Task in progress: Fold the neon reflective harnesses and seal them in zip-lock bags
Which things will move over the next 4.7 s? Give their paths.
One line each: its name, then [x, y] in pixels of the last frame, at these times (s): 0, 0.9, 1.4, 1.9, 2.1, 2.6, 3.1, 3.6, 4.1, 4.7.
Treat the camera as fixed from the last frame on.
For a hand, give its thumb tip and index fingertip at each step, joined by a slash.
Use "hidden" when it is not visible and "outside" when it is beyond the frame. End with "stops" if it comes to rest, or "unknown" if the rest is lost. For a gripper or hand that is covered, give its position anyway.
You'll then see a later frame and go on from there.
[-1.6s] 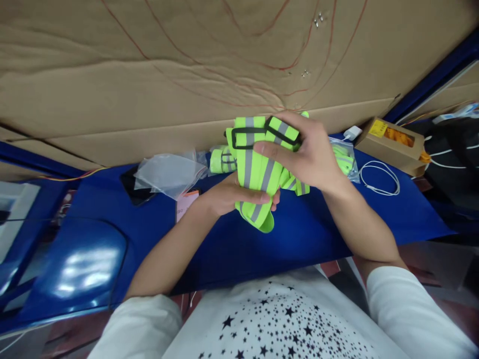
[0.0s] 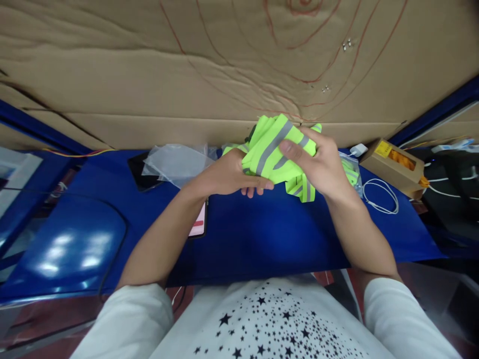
folded neon reflective harness: [275, 151] [283, 131] [279, 156] [299, 183] [297, 185] [295, 189] [305, 182] [305, 181] [295, 206] [295, 221]
clear zip-lock bag: [180, 164] [180, 164] [180, 164] [192, 164] [195, 165] [212, 168] [257, 208] [254, 228] [249, 210] [251, 219]
left hand: [278, 186]/[265, 186] [276, 143]/[277, 131] [245, 158]/[238, 135] [188, 188]/[195, 158] [195, 187]/[202, 156] [219, 179]/[226, 150] [277, 233]/[284, 192] [281, 257]/[292, 212] [278, 229]/[274, 182] [287, 243]/[295, 195]
right hand: [276, 148]/[275, 145] [293, 127]/[281, 122] [285, 148]/[281, 147] [300, 183]/[297, 177] [295, 186]/[292, 180] [299, 185]/[292, 179] [314, 175]/[310, 169] [315, 175]/[307, 168] [293, 197]/[287, 187] [288, 215]/[284, 207]

